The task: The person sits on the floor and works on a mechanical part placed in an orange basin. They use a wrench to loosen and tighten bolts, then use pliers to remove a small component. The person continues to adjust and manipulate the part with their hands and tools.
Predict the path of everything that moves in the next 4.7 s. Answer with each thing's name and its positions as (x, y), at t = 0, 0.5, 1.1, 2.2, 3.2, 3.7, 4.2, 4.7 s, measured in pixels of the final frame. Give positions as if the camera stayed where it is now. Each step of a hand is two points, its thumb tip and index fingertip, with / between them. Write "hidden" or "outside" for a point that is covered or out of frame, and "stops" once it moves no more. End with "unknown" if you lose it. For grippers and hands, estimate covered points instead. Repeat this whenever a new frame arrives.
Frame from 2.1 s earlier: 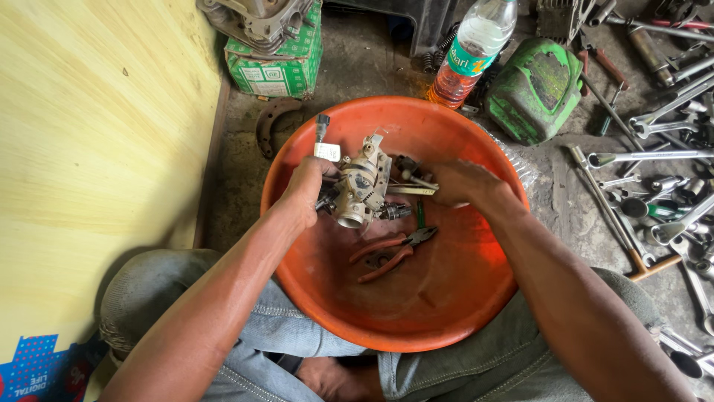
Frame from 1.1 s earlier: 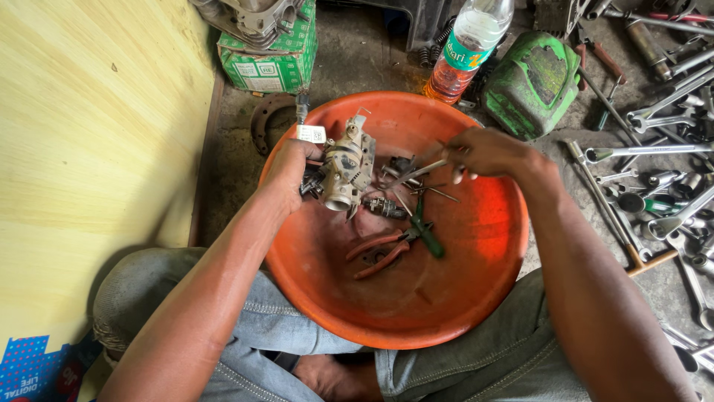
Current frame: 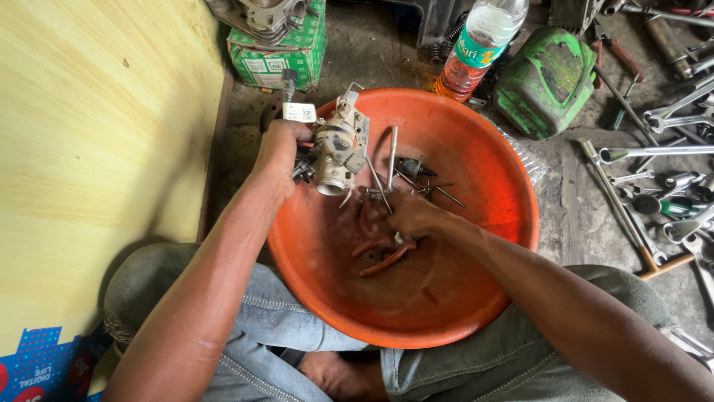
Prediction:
metal throttle body with white tag: (339, 145) (344, 153) (362, 192) (349, 168) (372, 216) (368, 221) stops
long steel ring spanner: (380, 188) (423, 210) (423, 151) (387, 174) (381, 172) stops
red-handled pliers: (388, 250) (467, 219) (430, 219) stops
small T-handle socket wrench: (392, 162) (392, 162) (392, 162) (392, 162) (432, 139) (390, 156) (341, 139) (357, 190)
green-handled screwdriver: (404, 219) (437, 180) (443, 181) (405, 180) stops
dark oval flange gasket: (377, 254) (472, 229) (442, 223) stops
left hand: (305, 130)/(312, 130) (314, 139)/(322, 136) (335, 177)/(342, 180) (320, 156)/(326, 154) (358, 183)/(359, 197) (352, 166)/(327, 154) (390, 173)/(376, 154) (350, 188)/(345, 196)
right hand: (380, 233)/(385, 226) (457, 202)/(444, 198) (453, 167)/(446, 155) (404, 191)/(399, 176) (437, 119)/(443, 140) (421, 113)/(422, 146) (411, 121)/(395, 138) (440, 204)/(455, 202)

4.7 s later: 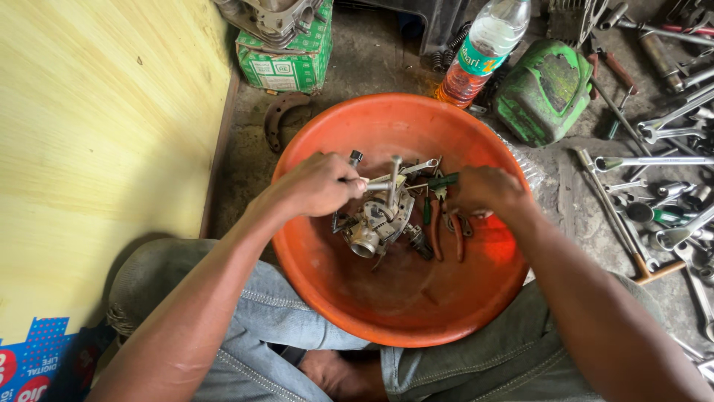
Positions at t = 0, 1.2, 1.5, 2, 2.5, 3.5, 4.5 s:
red-handled pliers: (443, 218) (442, 149) (431, 152) (403, 168) (416, 146) (416, 133) (396, 197)
small T-handle socket wrench: (384, 184) (377, 193) (374, 195) (373, 194) (370, 189) (373, 200) (371, 194)
left hand: (360, 188)/(355, 195) (354, 194)/(345, 208) (355, 195)/(344, 208) (354, 196)/(347, 206) (351, 192)/(344, 198) (358, 202)/(355, 204) (356, 194)/(349, 186)
right hand: (447, 207)/(461, 205) (468, 134)/(433, 137) (440, 183)/(431, 170) (427, 192)/(409, 159) (433, 168)/(413, 131) (427, 173)/(417, 121) (420, 202)/(399, 179)

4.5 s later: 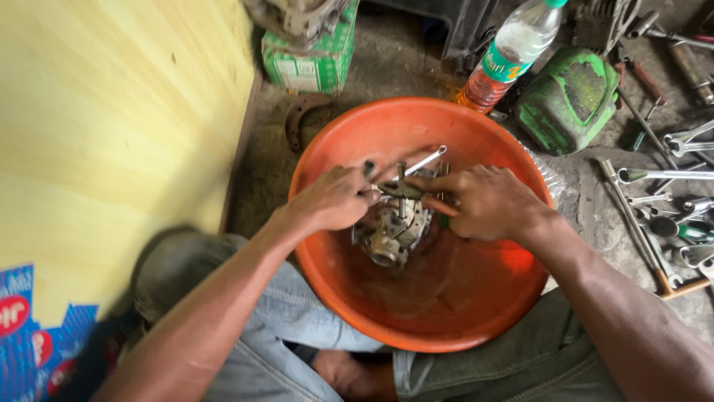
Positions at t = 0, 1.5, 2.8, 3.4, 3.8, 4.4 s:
red-handled pliers: (424, 198) (420, 137) (414, 154) (404, 207) (453, 145) (443, 167)
small T-handle socket wrench: (396, 193) (375, 216) (377, 214) (375, 220) (369, 199) (388, 201)
left hand: (377, 192)/(370, 184) (355, 219)/(347, 222) (352, 220)/(346, 224) (352, 223)/(340, 226) (345, 206)/(341, 211) (367, 206)/(361, 212)
right hand: (441, 203)/(420, 180) (434, 174)/(425, 149) (433, 186)/(410, 136) (426, 193)/(408, 176) (460, 192)/(449, 131) (452, 207)/(443, 150)

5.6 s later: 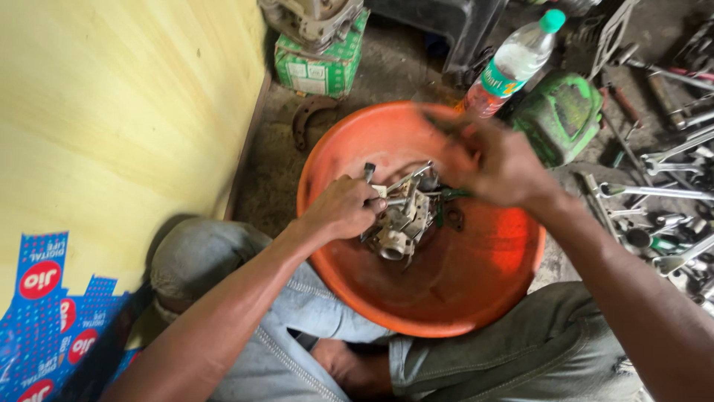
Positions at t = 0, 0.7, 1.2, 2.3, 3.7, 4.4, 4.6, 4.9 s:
red-handled pliers: (457, 136) (446, 162) (423, 139) (458, 195) (464, 204) stops
small T-handle socket wrench: (399, 201) (384, 206) (384, 208) (416, 169) (461, 146) stops
orange plastic basin: (421, 219) (421, 219) (421, 219) (421, 219) (413, 228) (416, 228) (404, 228) (397, 225)
empty clear plastic bottle: (502, 132) (502, 132) (502, 132) (502, 132) (521, 143) (575, 183) (574, 191) (574, 191)
left hand: (382, 204)/(376, 209) (365, 210)/(357, 213) (364, 213)/(357, 220) (390, 176)/(389, 176) (310, 162)/(315, 137) (310, 164)/(321, 133) (317, 149)/(328, 123) (317, 150)/(325, 124)
right hand: (451, 176)/(448, 135) (455, 195)/(439, 143) (441, 174)/(414, 117) (440, 211)/(443, 184) (542, 185)/(557, 146) (566, 192)/(582, 168) (505, 179)/(502, 146) (485, 163)/(482, 150)

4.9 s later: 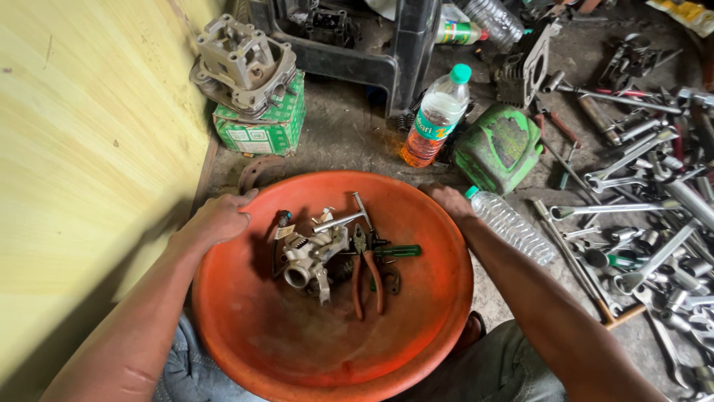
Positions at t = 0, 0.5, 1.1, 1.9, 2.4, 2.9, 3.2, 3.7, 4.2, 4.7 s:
metal throttle body with white tag: (310, 252) (310, 252) (310, 252) (325, 286) (324, 286) (318, 292) (321, 291) stops
long steel ring spanner: (329, 234) (329, 234) (329, 234) (329, 234) (329, 234) (329, 234) (329, 234) (329, 234) (325, 226) (353, 232)
orange plastic basin: (332, 286) (362, 289) stops
small metal screwdriver bit: hidden (430, 164) (359, 206) (374, 216) (337, 244) (333, 247) hidden hidden hidden hidden
left hand: (246, 219)/(254, 191) (266, 221)/(266, 201) (264, 216)/(265, 195) (333, 283)/(331, 260) (328, 296)/(331, 261) (350, 272)/(349, 233) (358, 264)/(363, 243) (356, 255)/(357, 254) (353, 256)/(357, 252) (358, 255)/(363, 244)
right hand: (422, 206)/(418, 192) (442, 180)/(436, 171) (359, 213)/(358, 196) (375, 223)/(378, 206) (340, 247)/(345, 235) (337, 254)/(342, 244) (371, 231)/(374, 226) (377, 224)/(375, 213) (356, 226)/(347, 223) (410, 230)/(396, 216)

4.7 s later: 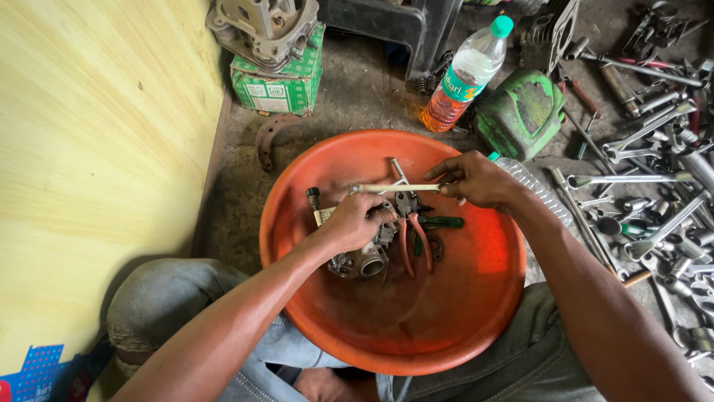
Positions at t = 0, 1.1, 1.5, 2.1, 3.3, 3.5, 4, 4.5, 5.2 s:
metal throttle body with white tag: (368, 245) (367, 248) (364, 248) (363, 250) (360, 255) (363, 256) (363, 261) (367, 253) (369, 252)
long steel ring spanner: (402, 188) (442, 177) (447, 201) (456, 214) (437, 252) (430, 258) (422, 254) (443, 233) (439, 207)
left hand: (393, 216)/(396, 205) (395, 219)/(384, 218) (392, 215)/(385, 208) (391, 217)/(384, 217) (388, 218)/(385, 213) (389, 219)/(374, 218) (395, 220)/(391, 221) (403, 212)/(390, 214) (407, 215)/(396, 213)
right hand: (444, 193)/(429, 179) (502, 144)/(498, 142) (523, 200)/(506, 201) (531, 220)/(521, 208) (512, 263)/(487, 249) (460, 241)/(444, 234) (454, 244)/(441, 242) (385, 191)/(407, 207) (392, 200)/(404, 205)

